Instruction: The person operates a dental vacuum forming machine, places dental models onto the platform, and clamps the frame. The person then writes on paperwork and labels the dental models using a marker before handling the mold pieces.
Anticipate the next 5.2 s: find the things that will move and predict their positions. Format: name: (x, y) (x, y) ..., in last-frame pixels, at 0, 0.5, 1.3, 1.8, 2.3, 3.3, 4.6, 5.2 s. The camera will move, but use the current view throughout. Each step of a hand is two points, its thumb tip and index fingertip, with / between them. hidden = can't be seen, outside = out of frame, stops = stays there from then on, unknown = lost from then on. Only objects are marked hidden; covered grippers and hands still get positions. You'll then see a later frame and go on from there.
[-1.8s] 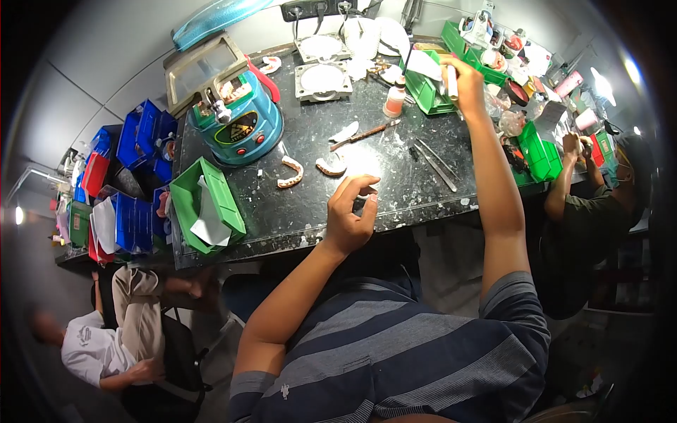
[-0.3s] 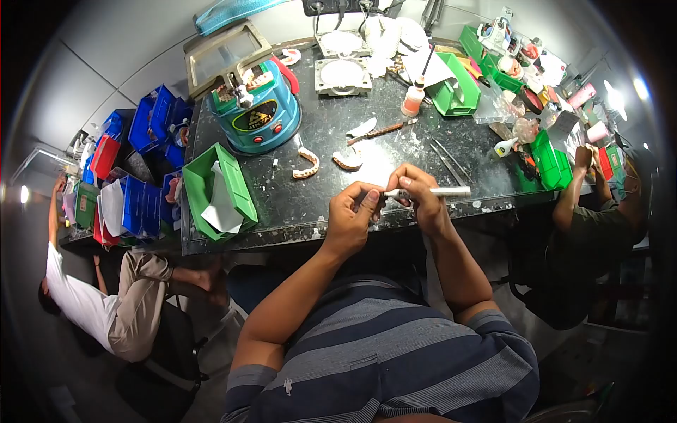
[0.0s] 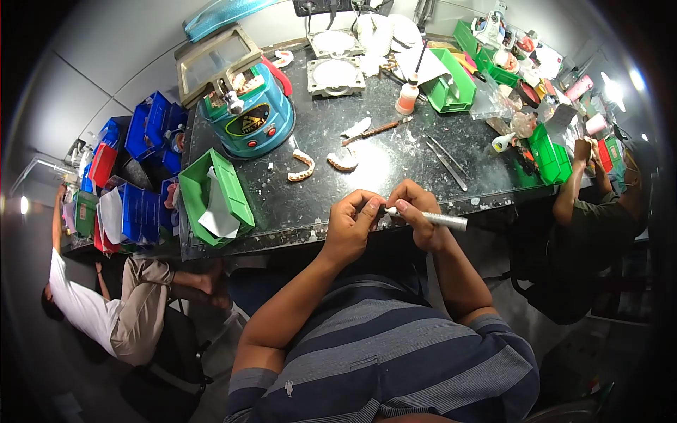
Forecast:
white marker pen: (429, 218) (423, 257) (460, 147) (461, 153) stops
narrow horseshoe dental model: (306, 166) (306, 166) (304, 166) (311, 167) (311, 167) (311, 167) (311, 167) (312, 186)
white and brown dental model: (342, 162) (342, 162) (342, 162) (343, 159) (344, 121) (350, 154) (349, 168) (360, 171)
green plastic bin with paper: (216, 198) (216, 198) (216, 198) (216, 198) (216, 198) (210, 195) (189, 156) (189, 156)
teal vacuum forming machine: (245, 104) (245, 104) (245, 104) (245, 104) (245, 104) (245, 104) (255, 115) (259, 123)
left hand: (377, 196)/(386, 202) (384, 232)/(391, 231) (302, 179)/(290, 169) (310, 186)/(303, 178) (287, 175)/(278, 160) (189, 207)/(186, 187) (195, 130)/(210, 107) (287, 183)/(284, 174)
right hand: (397, 200)/(393, 204) (386, 237)/(368, 217) (462, 141)/(475, 138) (342, 171)/(358, 142) (339, 137)/(355, 104) (322, 165)/(333, 127) (273, 149)/(289, 93) (319, 180)/(317, 167)

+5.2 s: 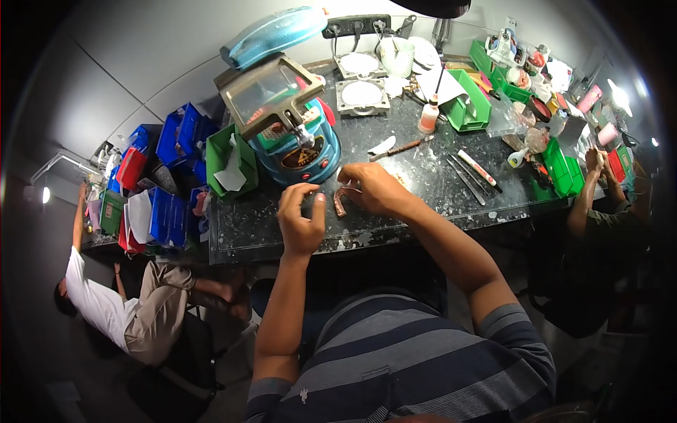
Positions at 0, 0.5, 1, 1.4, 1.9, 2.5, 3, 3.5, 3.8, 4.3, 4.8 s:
narrow horseshoe dental model: (342, 199) (346, 199) (351, 198) (357, 195) stops
white and brown dental model: (386, 185) (394, 187) (394, 185) (396, 174) stops
wide pink dental model: hidden hidden hidden hidden (278, 128) (278, 128) (278, 128) (278, 128) (240, 155) (281, 212) (292, 211)
left hand: (319, 194)/(316, 186) (343, 213)/(344, 201) (352, 208)/(350, 192) (355, 206)/(348, 174) (360, 208)/(352, 179) (248, 140)/(236, 131) (256, 127)/(246, 123) (254, 126)/(246, 121) (224, 163)/(218, 161) (273, 220)/(266, 217) (276, 216)/(273, 216)
right hand: (349, 193)/(347, 181) (395, 202)/(401, 175) (392, 196)/(399, 165) (396, 182)/(401, 156) (396, 182)/(396, 160) (387, 177)/(388, 165) (401, 173)/(401, 165) (404, 172)/(403, 166) (406, 172)/(407, 165) (327, 132)/(324, 111) (318, 122)/(314, 113)

